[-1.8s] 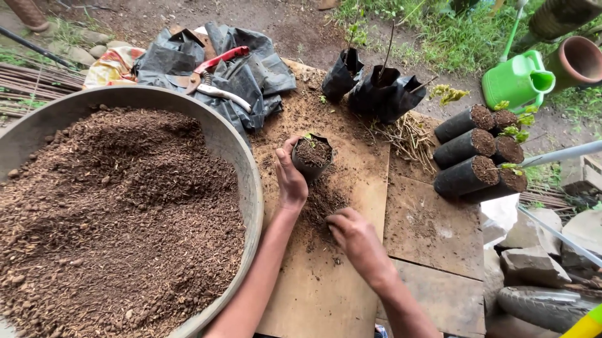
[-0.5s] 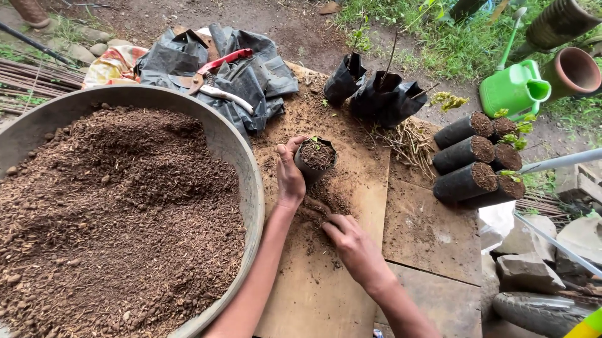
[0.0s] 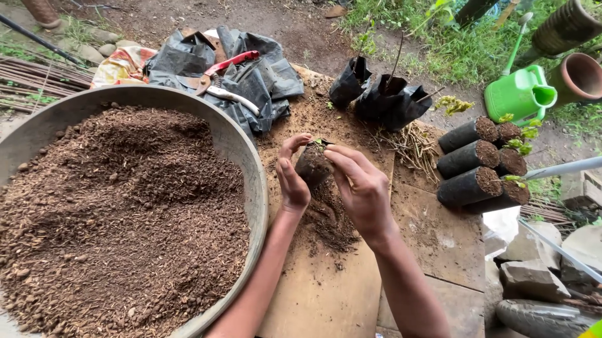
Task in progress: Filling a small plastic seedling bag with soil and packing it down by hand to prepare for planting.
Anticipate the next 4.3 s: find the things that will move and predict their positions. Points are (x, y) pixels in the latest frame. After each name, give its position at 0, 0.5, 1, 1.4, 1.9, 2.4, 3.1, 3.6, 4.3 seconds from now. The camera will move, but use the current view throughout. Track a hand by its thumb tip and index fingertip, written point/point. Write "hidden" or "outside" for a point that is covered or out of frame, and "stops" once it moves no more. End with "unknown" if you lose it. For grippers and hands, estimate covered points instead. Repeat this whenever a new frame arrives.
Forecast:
left hand: (277, 160)/(310, 137) (312, 154)/(319, 136) (288, 150)/(313, 140) (286, 146)/(325, 140) (281, 139)/(323, 136) (263, 144)/(303, 136) (280, 143)/(326, 135) (285, 146)/(328, 136) (284, 160)/(319, 136)
right hand: (333, 164)/(323, 152) (309, 228)/(307, 211) (338, 241)/(328, 230) (346, 167)/(341, 159) (320, 227)/(319, 201) (327, 196)/(313, 182) (325, 270)/(318, 221) (316, 247)/(310, 217) (332, 226)/(322, 217)

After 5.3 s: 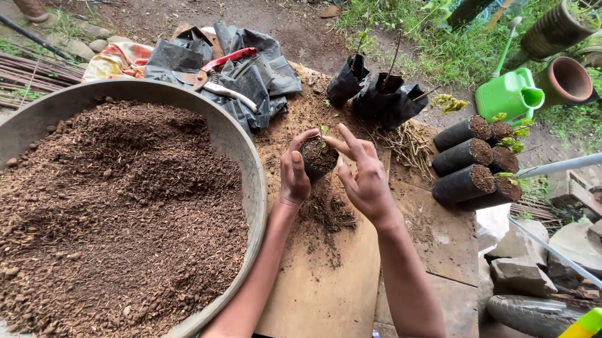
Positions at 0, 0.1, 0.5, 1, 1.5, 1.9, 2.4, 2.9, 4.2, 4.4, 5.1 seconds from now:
black plastic seedling bag with soil and sprout: (319, 158) (320, 159) (321, 156) (299, 151) (316, 156) (316, 156) (317, 156) (318, 155) (318, 154) (320, 153) (324, 157)
left hand: (292, 155)/(319, 133) (297, 160)/(321, 136) (294, 152)/(325, 133) (265, 148)/(294, 130) (283, 146)/(321, 135) (287, 146)/(323, 139) (284, 150)/(315, 139) (283, 150)/(316, 133) (297, 152)/(316, 135) (307, 149)/(318, 136) (289, 147)/(324, 132)
right hand: (346, 161)/(338, 124) (346, 168)/(343, 131) (356, 167)/(359, 139) (328, 172)/(317, 155) (299, 234)/(291, 217) (312, 235)/(308, 207) (337, 222)/(352, 194) (333, 218)/(326, 211) (322, 188)/(319, 158) (326, 189)/(321, 159) (301, 178)/(327, 140)

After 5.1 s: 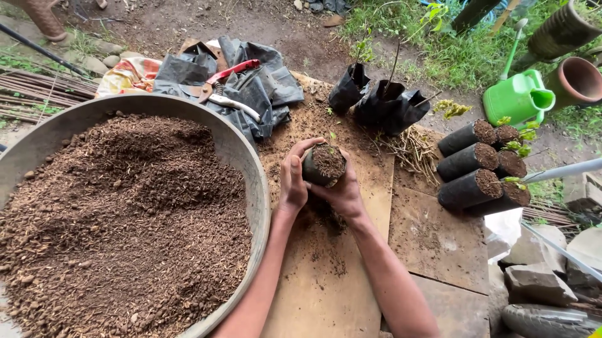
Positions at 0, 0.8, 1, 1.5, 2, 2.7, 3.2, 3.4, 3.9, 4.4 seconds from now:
black plastic seedling bag with soil and sprout: (324, 165) (322, 166) (320, 165) (319, 168) (317, 169) (317, 173) (294, 173) (295, 175) (317, 160) (319, 155)
left hand: (288, 156)/(323, 140) (287, 158)/(323, 143) (289, 157)/(322, 141) (287, 154)/(320, 147) (282, 150)/(323, 145) (331, 216)/(289, 183) (314, 184)/(275, 154) (310, 190)/(272, 164) (327, 177)/(299, 146) (319, 204)/(303, 177)
right hand: (302, 186)/(327, 148) (300, 185)/(325, 147) (300, 184)/(329, 139) (328, 216)/(321, 202) (339, 189)/(332, 173) (353, 197)/(341, 176) (327, 144)/(317, 128) (308, 140)/(288, 128) (357, 170)/(340, 154) (345, 219)/(326, 202)

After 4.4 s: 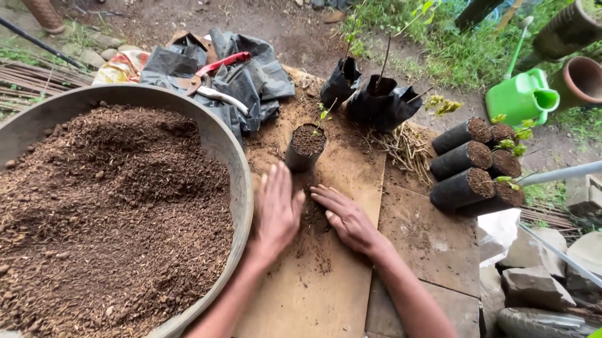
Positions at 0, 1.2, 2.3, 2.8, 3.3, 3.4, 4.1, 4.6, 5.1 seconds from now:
left hand: (303, 197)/(289, 169) (284, 140)/(310, 125) (272, 146)/(312, 130) (280, 153)/(300, 122) (272, 151)/(300, 129) (265, 151)/(292, 128) (269, 148)/(304, 137) (266, 156)/(299, 138) (265, 150)/(306, 137)
right hand: (330, 213)/(311, 196) (310, 228)/(305, 205) (331, 138)/(326, 120) (331, 164)/(328, 132) (315, 207)/(309, 186) (301, 218)/(295, 194) (330, 230)/(334, 203) (330, 227)/(321, 218) (335, 181)/(330, 172)

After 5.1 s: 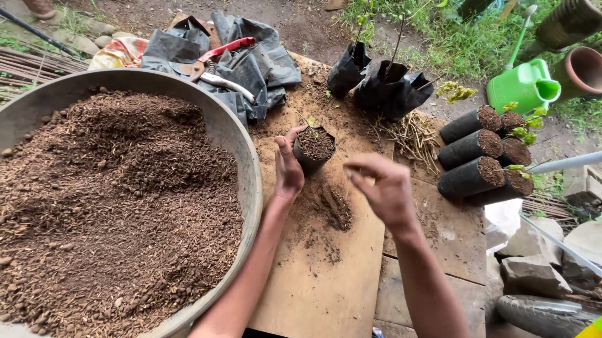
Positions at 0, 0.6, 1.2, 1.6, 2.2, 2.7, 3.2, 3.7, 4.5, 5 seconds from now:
black plastic seedling bag with soil and sprout: (313, 149) (310, 149) (312, 148) (312, 149) (313, 149) (312, 146) (298, 140) (306, 142) (319, 150) (320, 150)
left hand: (276, 140)/(316, 128) (278, 142)/(317, 127) (276, 145)/(309, 127) (269, 140)/(308, 129) (275, 138)/(316, 131) (274, 141)/(310, 129) (258, 138)/(291, 124) (271, 136)/(301, 127) (283, 140)/(326, 136) (284, 144)/(323, 129)
right hand: (348, 172)/(344, 163) (324, 149)/(318, 126) (331, 203)/(317, 184) (317, 202)/(315, 194) (322, 238)/(322, 200) (316, 215)/(311, 199) (324, 168)/(310, 158) (323, 210)/(309, 198) (340, 214)/(343, 183) (341, 206)/(334, 199)

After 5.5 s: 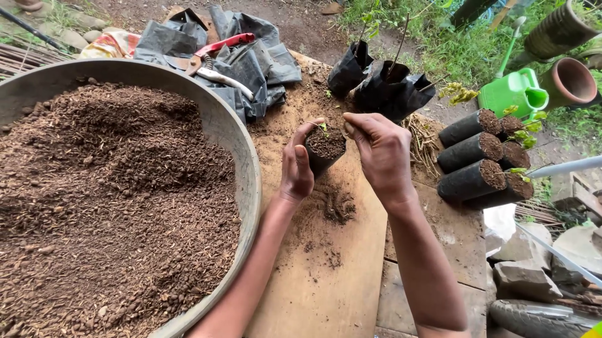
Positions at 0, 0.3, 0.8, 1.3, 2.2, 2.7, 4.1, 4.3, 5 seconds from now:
black plastic seedling bag with soil and sprout: (324, 148) (324, 148) (323, 150) (311, 143) (312, 147) (312, 147) (312, 147) (312, 147) (317, 141)
left hand: (294, 149)/(324, 121) (290, 145)/(329, 126) (294, 139)/(331, 129) (277, 145)/(303, 123) (328, 212)/(309, 178) (356, 230)/(345, 189) (351, 243)/(339, 204) (322, 216)/(303, 178) (337, 159)/(305, 120)
right hand: (349, 123)/(341, 115) (354, 143)/(344, 113) (344, 176)/(354, 130) (311, 221)/(314, 182) (355, 190)/(345, 168) (345, 249)/(359, 211) (336, 202)/(329, 179) (333, 229)/(340, 191) (326, 198)/(324, 192)

